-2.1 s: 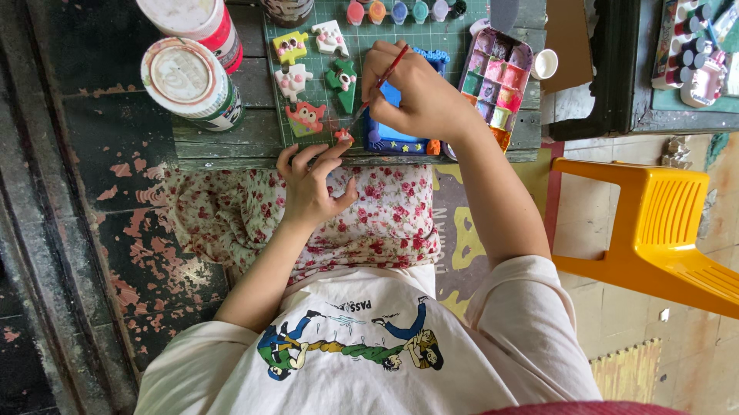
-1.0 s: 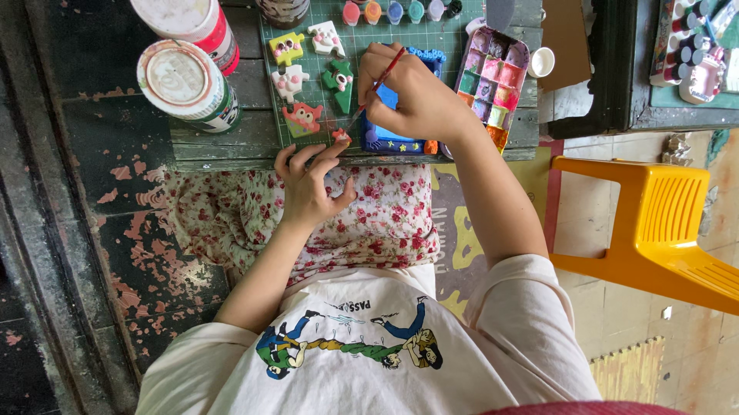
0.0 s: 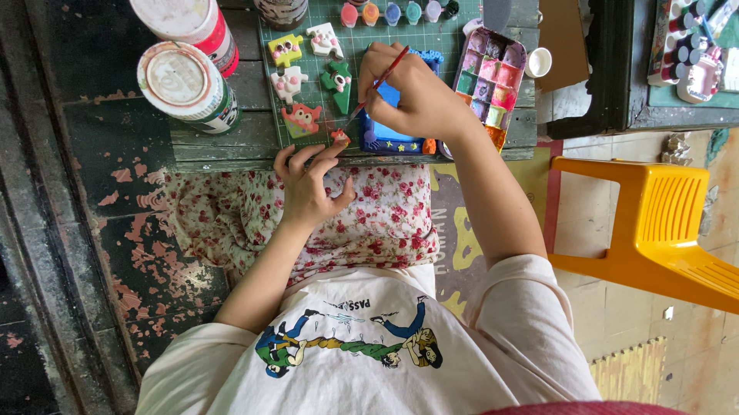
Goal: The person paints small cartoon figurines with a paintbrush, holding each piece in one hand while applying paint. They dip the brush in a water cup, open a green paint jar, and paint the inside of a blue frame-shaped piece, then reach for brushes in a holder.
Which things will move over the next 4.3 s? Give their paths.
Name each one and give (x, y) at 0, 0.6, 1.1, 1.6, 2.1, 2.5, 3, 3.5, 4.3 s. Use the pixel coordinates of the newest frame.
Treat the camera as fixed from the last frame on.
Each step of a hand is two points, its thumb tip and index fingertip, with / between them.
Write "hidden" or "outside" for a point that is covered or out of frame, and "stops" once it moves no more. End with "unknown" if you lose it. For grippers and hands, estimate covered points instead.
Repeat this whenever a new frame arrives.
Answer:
thin red paintbrush: (376, 86) (387, 79) (397, 98) (406, 113) (422, 151) (402, 158) (400, 158) (399, 157) (397, 163)
left hand: (350, 176)/(331, 162) (350, 175)/(328, 160) (332, 167)/(311, 152) (333, 167)/(315, 153) (346, 167)/(331, 143) (346, 166)/(330, 141) (346, 166)/(330, 142) (347, 166)/(330, 142) (333, 165)/(314, 144)
right hand: (372, 98)/(371, 98) (381, 91)/(380, 88) (392, 108)/(392, 108) (410, 119)/(403, 119) (419, 147)/(419, 147) (404, 160)/(403, 156) (402, 159)/(401, 157) (400, 158)/(399, 156) (405, 166)/(406, 165)

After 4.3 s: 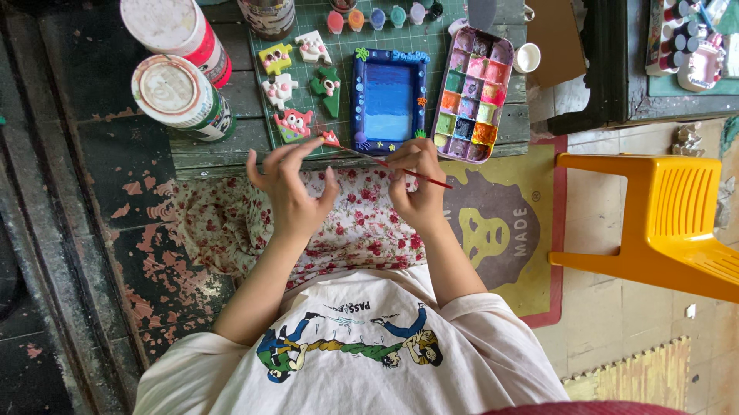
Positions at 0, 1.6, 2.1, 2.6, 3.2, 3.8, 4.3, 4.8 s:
thin red paintbrush: (390, 165) outside outside hidden hidden hidden hidden hidden
blue decorated frame: (389, 101) (389, 101) (389, 101) (389, 101) (389, 101) (391, 101) (394, 75) (431, 86)
left hand: (329, 169)/(308, 149) outside outside outside (374, 172)/(347, 98) (350, 164)/(326, 106) (330, 160)/(299, 109) (424, 147)/(341, 35)
right hand: (398, 167)/(399, 166) outside outside outside (453, 160)/(509, 105) (355, 167)/(420, 102) (409, 124)/(437, 81) (494, 129)/(417, 95)

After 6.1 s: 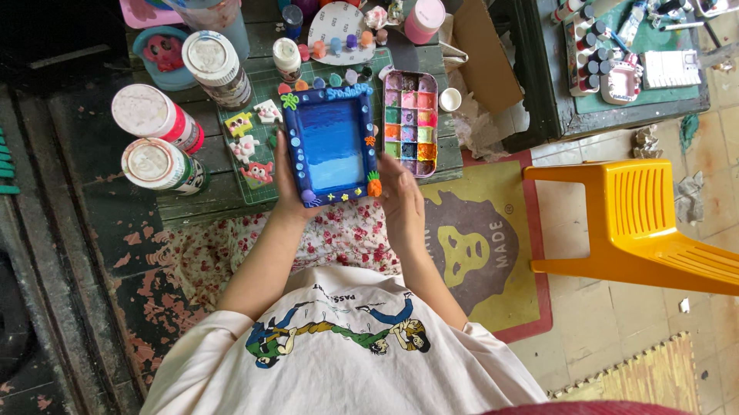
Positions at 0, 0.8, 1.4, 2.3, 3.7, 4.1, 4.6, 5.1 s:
blue decorated frame: (331, 145) (339, 159) (337, 159) (342, 155) (347, 145) stops
left hand: (278, 134)/(328, 121) (328, 186)/(319, 155) (330, 188)/(315, 158) (346, 199)/(303, 150) (264, 206)/(226, 175) (264, 204)/(225, 173) (267, 205)/(226, 173) (264, 198)/(222, 167)
right hand: (400, 180)/(387, 157) (382, 194)/(374, 185) (382, 182)/(449, 165) (358, 199)/(367, 173) (309, 198)/(314, 153) (302, 188)/(307, 177) (298, 185)/(294, 172) (318, 172)/(320, 144)

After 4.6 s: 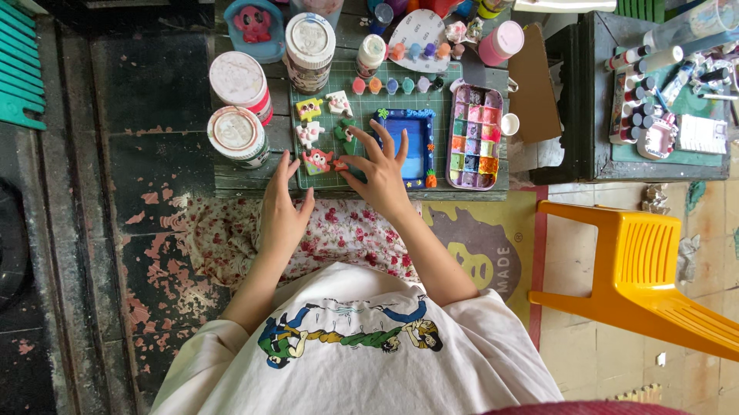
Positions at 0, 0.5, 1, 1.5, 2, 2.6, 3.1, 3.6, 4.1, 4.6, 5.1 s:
green paint jar: (245, 144) (245, 144) (245, 144) (245, 144) (245, 144) (245, 144) (245, 144) (241, 141) (328, 174) (338, 233) (349, 223)
white paint-stained jar lid: (234, 130) (234, 130) (234, 130) (234, 130) (234, 130) (234, 130) (234, 130) (230, 127) (359, 176) (382, 232) (410, 222)
left hand: (311, 190)/(283, 152) (311, 183)/(280, 145) (306, 161)/(280, 126) (299, 162)/(283, 132) (322, 156)/(320, 135) (371, 137)/(370, 117) (296, 171)/(260, 163) (271, 148)/(221, 118) (336, 181)/(325, 149) (317, 265)/(362, 249) (338, 244)/(355, 224)
right hand: (344, 176)/(344, 163) (368, 167)/(377, 141) (360, 153)/(364, 127) (376, 124)/(364, 124) (449, 162)/(451, 152) (437, 181)/(507, 156) (449, 184)/(514, 154) (378, 171)/(398, 140) (337, 186)/(356, 144) (379, 263)/(368, 225) (413, 256)/(413, 195)

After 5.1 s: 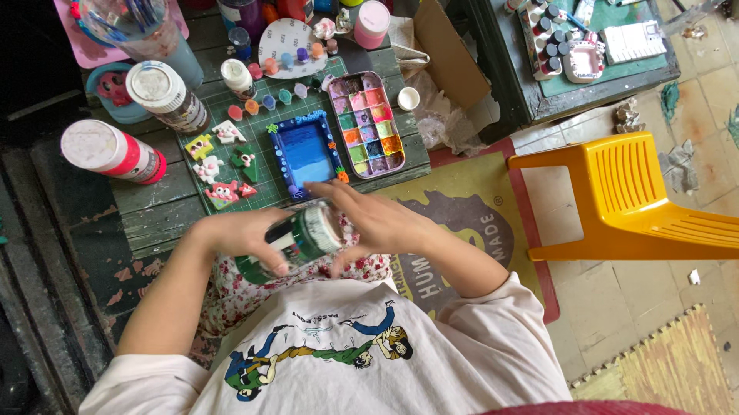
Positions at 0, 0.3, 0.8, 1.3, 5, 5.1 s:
green paint jar: (283, 246) (288, 245) (258, 221) (254, 204) (106, 117) (104, 118)
white paint-stained jar lid: (323, 227) (340, 231) (460, 117) (419, 100) hidden hidden
left hand: (273, 270)/(295, 244) (277, 252)/(317, 246) (247, 248)/(301, 226) (273, 239)/(281, 199) (164, 126)/(110, 101) (160, 126)/(104, 100)
right hand: (330, 261)/(311, 201) (352, 248)/(329, 243) (440, 133)/(478, 103) (413, 105)/(442, 83) outside outside

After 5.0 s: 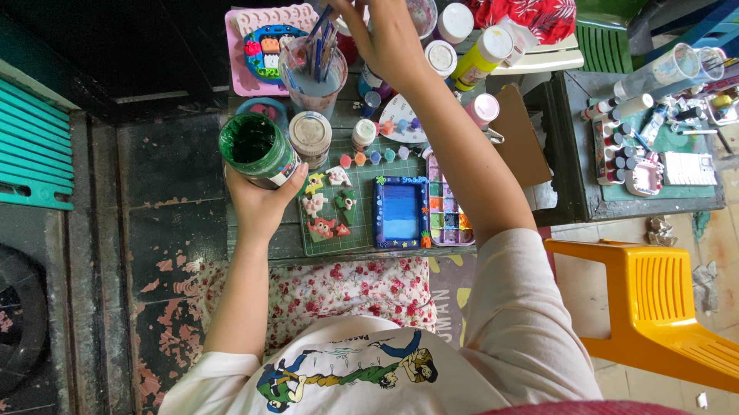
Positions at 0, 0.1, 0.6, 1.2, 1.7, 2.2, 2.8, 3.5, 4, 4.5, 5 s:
green paint jar: (262, 152) (260, 153) (257, 153) (257, 156) (351, 198) (423, 237) (418, 239) (378, 227) (280, 230) (256, 227) (251, 219)
blue paintbrush: (322, 40) (321, 42) (441, 31) (474, 90) (550, 152) (502, 299) (509, 275) (565, 300) (480, 218) (469, 209) (472, 199)
left hand: (305, 169)/(271, 140) (303, 169)/(266, 139) (299, 172)/(264, 140) (293, 166)/(254, 136) (374, 213)/(350, 175) (432, 240)/(428, 211) (429, 245)/(422, 213) (396, 240)/(378, 208) (313, 232)/(267, 212) (289, 229)/(244, 214) (284, 225)/(238, 208)
right hand: (339, 8)/outside (336, 13)/outside (536, 26)/(550, 15) (480, 78)/(482, 81) (580, 175)/(569, 172) (523, 308)/(527, 313) (554, 288)/(547, 286) (587, 311)/(585, 309) (498, 229)/(495, 228) (474, 217)/(473, 213) (489, 202)/(489, 205)

